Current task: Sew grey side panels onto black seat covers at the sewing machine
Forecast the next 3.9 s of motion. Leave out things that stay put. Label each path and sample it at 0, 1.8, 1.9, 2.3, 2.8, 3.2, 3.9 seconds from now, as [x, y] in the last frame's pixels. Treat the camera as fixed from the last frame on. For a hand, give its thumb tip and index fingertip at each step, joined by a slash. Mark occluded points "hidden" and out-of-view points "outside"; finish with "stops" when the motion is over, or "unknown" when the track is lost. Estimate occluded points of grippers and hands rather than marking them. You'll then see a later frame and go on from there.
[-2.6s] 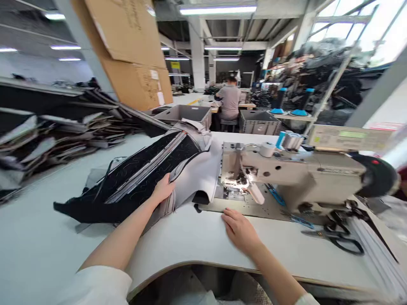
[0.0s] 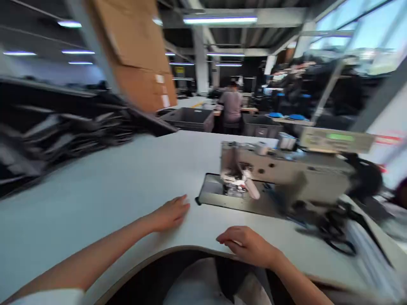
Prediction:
black seat cover with orange stripe: hidden hidden hidden hidden [122, 165] [127, 164] [169, 163]

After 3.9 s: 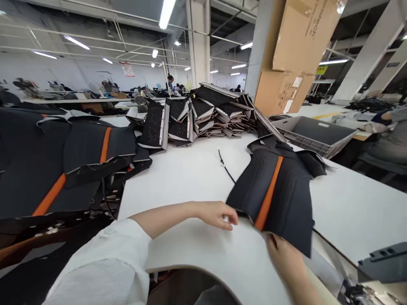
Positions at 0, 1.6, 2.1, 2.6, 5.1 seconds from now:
black seat cover with orange stripe: [277, 188] [270, 230] [179, 177] [219, 188] hidden
left hand: [228, 229]/[235, 224] [218, 206]/[222, 207] unknown

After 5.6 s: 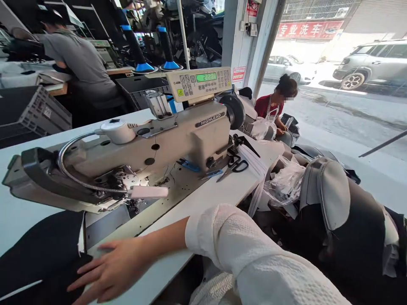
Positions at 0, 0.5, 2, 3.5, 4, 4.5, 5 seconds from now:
black seat cover with orange stripe: [35, 275] hidden outside outside outside outside outside
right hand: [98, 288]/outside outside [129, 297]/outside [155, 260]/[136, 260] [149, 278]/[132, 280] [147, 279]/[130, 284] [140, 304]/[118, 291]

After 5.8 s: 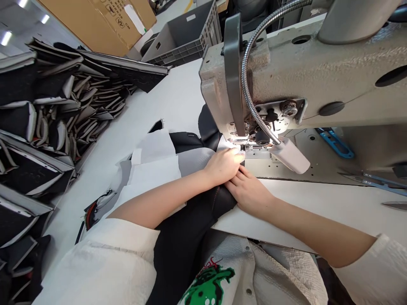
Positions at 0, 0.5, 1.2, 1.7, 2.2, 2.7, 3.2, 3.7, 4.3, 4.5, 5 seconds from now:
black seat cover with orange stripe: [188, 216] [196, 208] [155, 259] [159, 224] [159, 230] [167, 239] [171, 241] [174, 235] [183, 226] stops
grey-backed side panel: [162, 168] [159, 171] [154, 176] [148, 155] [155, 168] [182, 198] [186, 198] [184, 200] [178, 185] [179, 181] [177, 179]
right hand: [231, 190]/[220, 179] [229, 191]/[220, 174] [233, 191]/[220, 177] [221, 189]/[211, 173] [225, 210]/[212, 192] [235, 205]/[229, 198] [251, 173]/[249, 179] [231, 211]/[223, 201] [244, 183]/[235, 177] [245, 178]/[235, 171] [245, 177]/[236, 169]

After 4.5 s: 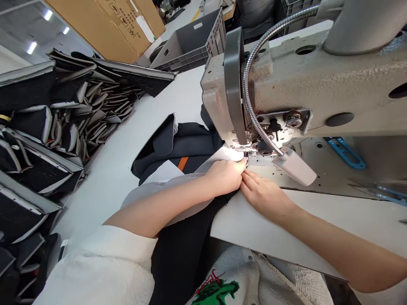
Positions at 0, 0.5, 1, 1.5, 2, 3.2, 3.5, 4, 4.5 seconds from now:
black seat cover with orange stripe: [183, 230] [184, 232] [183, 233] [185, 235] [186, 235] [179, 236] [163, 267] [186, 247] [208, 228]
grey-backed side panel: [181, 186] [179, 184] [177, 185] [175, 187] [176, 185] [182, 185] [173, 204] [169, 189] [164, 173]
left hand: [238, 174]/[245, 160] [239, 170]/[244, 162] [239, 170]/[244, 165] [238, 170]/[245, 162] [238, 167]/[244, 164] [219, 158]/[215, 157] [198, 177]/[203, 170] unknown
right hand: [248, 186]/[238, 178] [248, 184]/[239, 175] [248, 185]/[239, 176] [247, 191]/[237, 180] [247, 190]/[238, 178] [235, 253]/[221, 244] [193, 293]/[188, 273] unknown

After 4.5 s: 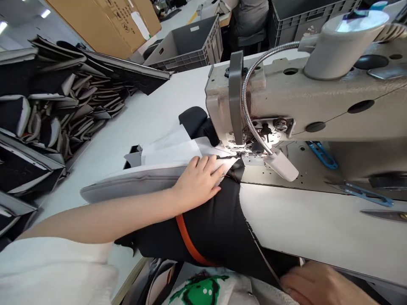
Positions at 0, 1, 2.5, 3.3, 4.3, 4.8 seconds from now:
grey-backed side panel: [162, 169] [163, 166] [168, 169] [170, 172] [167, 175] [174, 172]
left hand: [219, 172]/[222, 156] [216, 160]/[216, 159] [233, 172]/[231, 174] [233, 172]/[235, 173] [219, 175]/[225, 171] [223, 166]/[225, 167]

